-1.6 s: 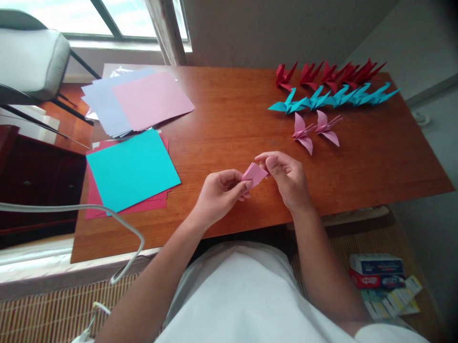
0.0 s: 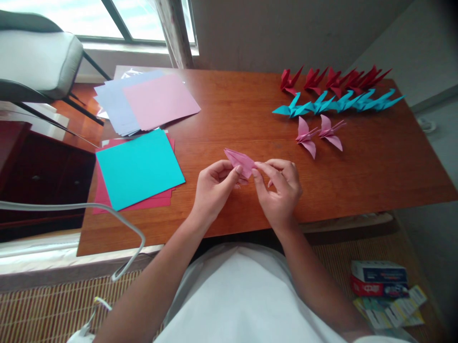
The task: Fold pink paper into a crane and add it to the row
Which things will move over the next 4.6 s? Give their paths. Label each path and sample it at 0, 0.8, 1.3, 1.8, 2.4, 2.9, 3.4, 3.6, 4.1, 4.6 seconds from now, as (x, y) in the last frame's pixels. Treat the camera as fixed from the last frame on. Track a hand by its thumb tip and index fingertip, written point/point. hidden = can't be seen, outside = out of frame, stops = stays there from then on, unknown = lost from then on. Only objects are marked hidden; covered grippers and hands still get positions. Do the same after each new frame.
pink origami paper crane: (243, 165) (242, 162) (246, 163) (245, 164) (247, 168) (253, 173) (254, 178) (255, 177) (253, 176) (261, 170)
left hand: (246, 166)/(244, 171) (248, 168)/(247, 173) (253, 172)/(251, 173) (247, 170)/(245, 172) (250, 174)/(243, 173) (260, 181)/(255, 183) (262, 189)/(255, 190) (266, 190)/(257, 191) (262, 183)/(256, 189) (253, 172)/(256, 175)
right hand: (256, 172)/(253, 164) (249, 178)/(247, 173) (255, 171)/(253, 168) (254, 170)/(254, 169) (245, 180)/(245, 179) (253, 173)/(254, 176) (259, 165)/(260, 170) (263, 160)/(261, 167) (255, 164)/(257, 169) (266, 157)/(266, 162)

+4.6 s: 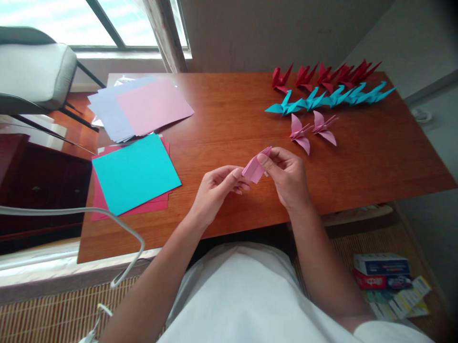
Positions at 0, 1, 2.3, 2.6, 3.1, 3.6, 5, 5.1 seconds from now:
pink origami paper crane: (255, 169) (243, 170) (242, 164) (244, 165) (246, 168) (248, 170) (251, 177) (249, 177)
left hand: (246, 171)/(250, 174) (256, 183)/(250, 185) (245, 170)/(251, 174) (252, 176)/(253, 172) (252, 181)/(252, 169) (249, 179)/(248, 167) (247, 179)/(254, 177) (244, 180)/(253, 178)
right hand: (258, 156)/(259, 161) (246, 166)/(245, 168) (250, 168)/(247, 162) (253, 164)/(251, 159) (264, 159)/(263, 162) (263, 158)/(262, 169) (256, 164)/(253, 175) (253, 167)/(251, 175)

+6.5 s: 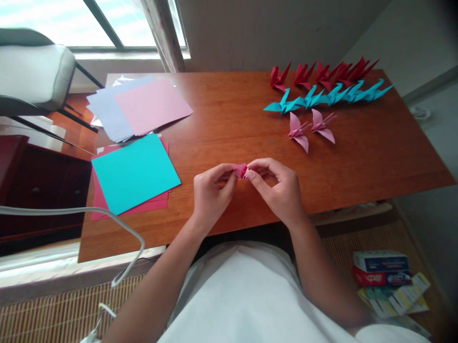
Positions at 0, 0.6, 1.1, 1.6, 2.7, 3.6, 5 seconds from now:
pink origami paper crane: (243, 171) (243, 165) (247, 169) (242, 161) (250, 169) (244, 172) (248, 166)
left hand: (239, 173)/(242, 172) (235, 165)/(233, 163) (239, 167)/(236, 167) (233, 164)/(228, 164) (241, 176)/(243, 172) (245, 176)/(245, 181) (235, 166)/(232, 173)
right hand: (248, 173)/(247, 172) (260, 169)/(258, 169) (260, 164)/(259, 162) (265, 164)/(259, 162) (254, 168)/(254, 164) (250, 172)/(245, 169) (260, 160)/(261, 158)

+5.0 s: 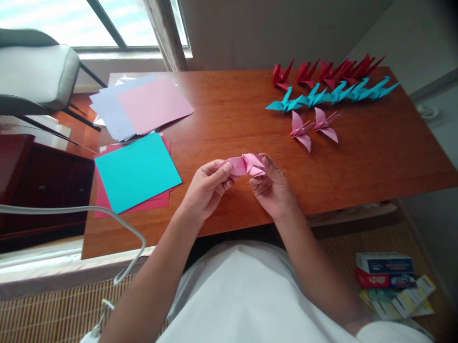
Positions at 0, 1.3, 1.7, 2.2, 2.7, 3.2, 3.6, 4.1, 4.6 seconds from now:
pink origami paper crane: (248, 165) (246, 178) (248, 168) (250, 170) (255, 178) (256, 182) (257, 183) (260, 176) (268, 183)
left hand: (235, 165)/(233, 172) (230, 171)/(224, 189) (236, 171)/(235, 181) (237, 169)/(238, 179) (242, 175)/(240, 189) (246, 178)/(237, 194) (245, 179)/(238, 195) (249, 178)/(248, 185) (248, 186)/(256, 182)
right hand: (261, 160)/(262, 157) (263, 172)/(259, 191) (266, 165)/(259, 182) (269, 168)/(264, 183) (274, 172)/(275, 188) (274, 174)/(278, 191) (272, 174)/(275, 190) (274, 175)/(272, 186) (285, 184)/(280, 177)

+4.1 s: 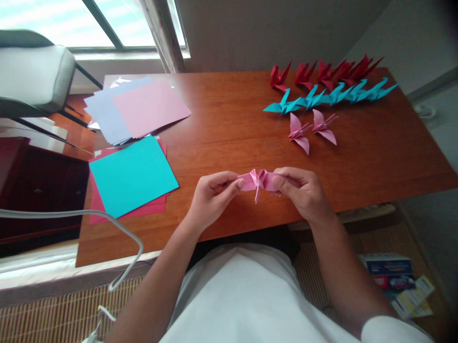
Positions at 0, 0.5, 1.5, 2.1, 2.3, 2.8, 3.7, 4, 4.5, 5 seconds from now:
pink origami paper crane: (258, 181) (265, 189) (266, 193) (266, 194) (266, 194) (253, 208) (255, 213) (254, 214) (260, 211) (257, 214)
left hand: (247, 183)/(246, 190) (245, 192)/(254, 188) (242, 196)/(251, 193) (243, 195)/(250, 193) (242, 195)/(249, 192) (246, 202)/(251, 191) (243, 208)/(247, 201) (241, 209)/(247, 201) (244, 204)/(250, 197) (244, 211)/(248, 204)
right hand: (272, 180)/(270, 191) (283, 189)/(277, 184) (287, 196)/(278, 192) (287, 195)/(279, 192) (288, 195)/(280, 192) (276, 222)/(267, 220) (266, 211)/(267, 217) (264, 213)/(265, 218) (267, 212)/(268, 215) (266, 210)/(265, 214)

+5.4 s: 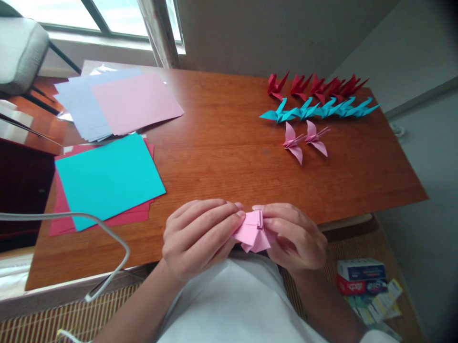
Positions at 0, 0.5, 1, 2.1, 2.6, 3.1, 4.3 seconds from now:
pink origami paper crane: (253, 232) (255, 232) (257, 238) (260, 249) (259, 249) (260, 248) (240, 204)
left hand: (241, 228)/(243, 221) (242, 231)/(241, 222) (235, 239)/(242, 227) (234, 249)/(243, 236) unknown
right hand: (263, 225)/(263, 231) (262, 227)/(263, 230) (265, 231)/(266, 233) (270, 234)/(270, 242) (270, 234)/(270, 243) (271, 233)/(270, 244) (254, 208)/(248, 216)

